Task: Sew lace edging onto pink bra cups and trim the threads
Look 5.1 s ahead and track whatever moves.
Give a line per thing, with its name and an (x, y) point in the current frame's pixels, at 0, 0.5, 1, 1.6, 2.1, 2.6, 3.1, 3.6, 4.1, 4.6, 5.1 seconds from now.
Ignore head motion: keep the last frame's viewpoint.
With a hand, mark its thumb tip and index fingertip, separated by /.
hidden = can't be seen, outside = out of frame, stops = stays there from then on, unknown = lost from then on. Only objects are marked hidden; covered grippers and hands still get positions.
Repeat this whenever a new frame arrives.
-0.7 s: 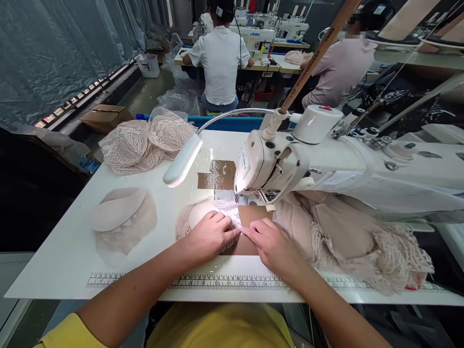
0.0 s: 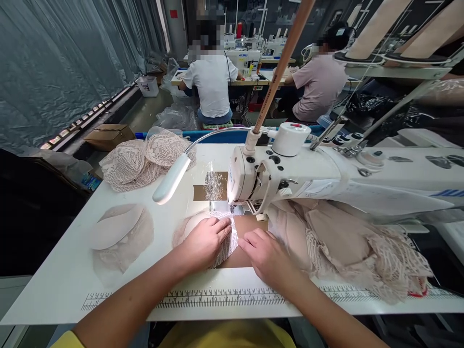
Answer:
pink bra cup with lace: (207, 235) (205, 220) (204, 207) (204, 201) (210, 238) (211, 241) (211, 240) (212, 221) (211, 215) (209, 207) (209, 207)
left hand: (219, 239)/(233, 228) (219, 225)/(232, 215) (221, 222)/(234, 219) (221, 213)/(232, 210) (220, 220)/(220, 218) (217, 227)/(228, 220) (221, 229)/(233, 217) (221, 222)/(232, 215) (227, 223)/(234, 218) (227, 219)/(232, 213) (227, 230)/(233, 224)
right hand: (258, 248)/(244, 251) (248, 234)/(240, 236) (247, 228)/(233, 219) (245, 224)/(234, 216) (244, 223)/(234, 218) (245, 223)/(234, 219) (244, 226)/(233, 219) stops

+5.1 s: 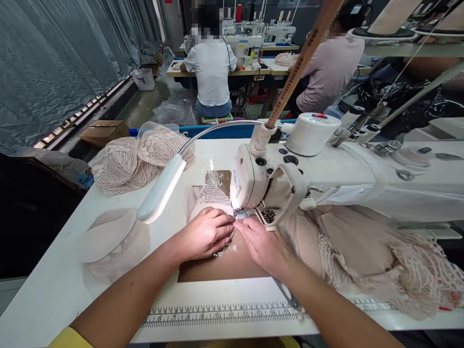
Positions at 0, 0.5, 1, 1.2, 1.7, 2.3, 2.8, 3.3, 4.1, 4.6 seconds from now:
pink bra cup with lace: (210, 211) (211, 211) (208, 209) (207, 209) (204, 207) (202, 207) (201, 203) (194, 195) (187, 196) (187, 196)
pink bra cup with lace: (115, 245) (115, 245) (115, 245) (115, 245) (115, 245) (115, 245) (115, 245) (115, 245) (132, 275) (222, 266)
left hand: (230, 238)/(237, 230) (231, 234)/(238, 226) (233, 233)/(237, 223) (231, 232)/(234, 225) (231, 232)/(236, 227) (230, 237)/(236, 234) (225, 223)/(234, 215) (211, 207)/(218, 200) (113, 265)/(120, 259) (224, 244)/(220, 237)
right hand: (247, 230)/(234, 221) (247, 229)/(236, 220) (247, 229)/(236, 219) (249, 230)/(236, 220) (249, 232)/(234, 222) (247, 232)/(234, 223) (249, 231)/(235, 221) (246, 231)/(234, 224) (245, 233)/(234, 226) (241, 253)/(241, 258)

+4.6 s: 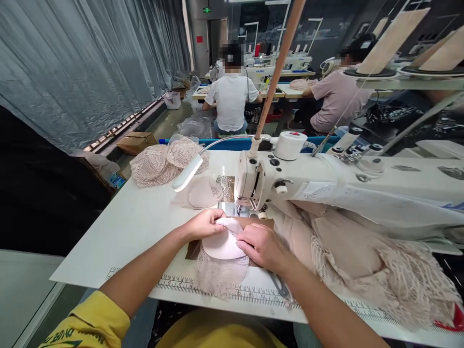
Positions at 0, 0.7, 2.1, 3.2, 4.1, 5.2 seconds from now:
pink bra cup with lace: (223, 251) (230, 249) (220, 237) (217, 231) (221, 215) (218, 210)
left hand: (226, 231)/(223, 227) (222, 212)/(225, 213) (232, 235)/(238, 226) (229, 226)/(240, 220) (225, 216)/(237, 211) (233, 225)/(240, 218)
right hand: (240, 241)/(240, 247) (243, 233)/(239, 228) (251, 226)/(240, 225) (247, 225)/(238, 218) (247, 225)/(235, 218) (249, 225)/(240, 223)

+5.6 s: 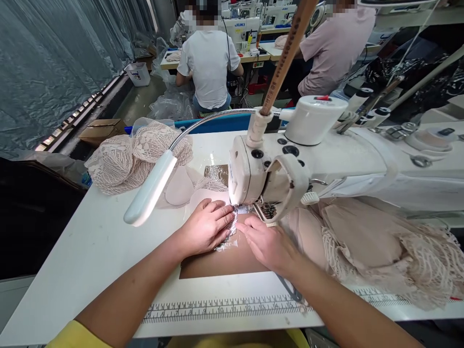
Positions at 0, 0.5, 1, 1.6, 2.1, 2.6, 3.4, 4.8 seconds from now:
pink bra cup with lace: (210, 208) (210, 207) (210, 208) (210, 208) (210, 207) (210, 207) (208, 201) (208, 225)
left hand: (230, 229)/(237, 218) (233, 238)/(236, 224) (229, 224)/(222, 235) (229, 236)/(235, 232) (229, 235)/(235, 231) (232, 228)/(238, 219) (226, 223)/(235, 218) (234, 238)/(237, 228)
right hand: (250, 231)/(237, 227) (249, 234)/(237, 232) (250, 237)/(239, 239) (253, 239)/(241, 242) (253, 237)/(240, 238) (253, 240)/(240, 241) (253, 228)/(236, 217) (252, 232)/(239, 231)

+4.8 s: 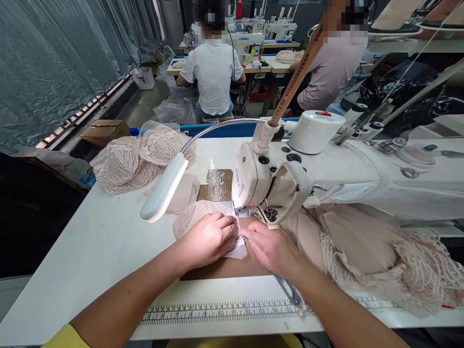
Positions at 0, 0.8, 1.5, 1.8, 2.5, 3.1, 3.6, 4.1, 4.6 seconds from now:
pink bra cup with lace: (210, 227) (208, 222) (205, 210) (204, 202) (209, 244) (216, 261) (212, 281) (211, 288) (213, 285)
metal thread snips: (288, 291) (288, 291) (288, 291) (288, 291) (266, 264) (297, 263) (238, 247) (229, 248) (231, 243)
left hand: (236, 240)/(239, 231) (231, 230)/(237, 223) (224, 225)/(235, 215) (220, 218)/(230, 210) (222, 272)/(233, 274) (218, 236)/(219, 221) (219, 247)/(223, 247) (222, 255)/(216, 258) (219, 247)/(225, 245)
right hand: (253, 236)/(240, 234) (252, 240)/(240, 237) (251, 235)/(236, 228) (248, 232)/(234, 222) (283, 274)/(262, 253) (295, 261)/(282, 260) (233, 245)/(223, 229) (224, 248)/(219, 244) (225, 243)/(222, 236)

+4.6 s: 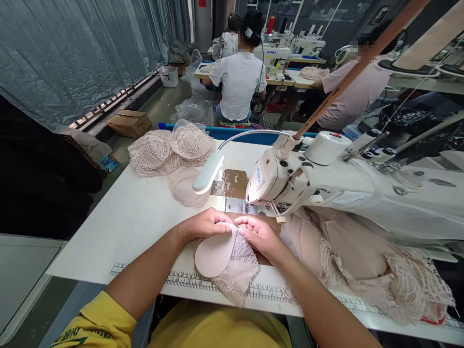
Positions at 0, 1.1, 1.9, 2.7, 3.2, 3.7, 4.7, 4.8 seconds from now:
pink bra cup with lace: (224, 259) (231, 258) (226, 260) (225, 262) (224, 263) (224, 262) (224, 268) (225, 269)
metal thread snips: (245, 227) (252, 232) (249, 232) (244, 227) (241, 232) (239, 229) (234, 231) (234, 228)
left hand: (233, 230)/(237, 232) (205, 230)/(207, 223) (220, 230)/(214, 228) (232, 232)/(231, 233) (233, 234)/(234, 234) (229, 229)/(227, 232) (232, 239)/(214, 239) (232, 239)/(220, 242)
right hand: (239, 228)/(234, 224) (242, 236)/(241, 238) (240, 238)/(241, 240) (242, 228)/(232, 223) (235, 235)/(227, 228) (235, 230)/(227, 227) (228, 232)/(228, 234) (230, 229)/(229, 231)

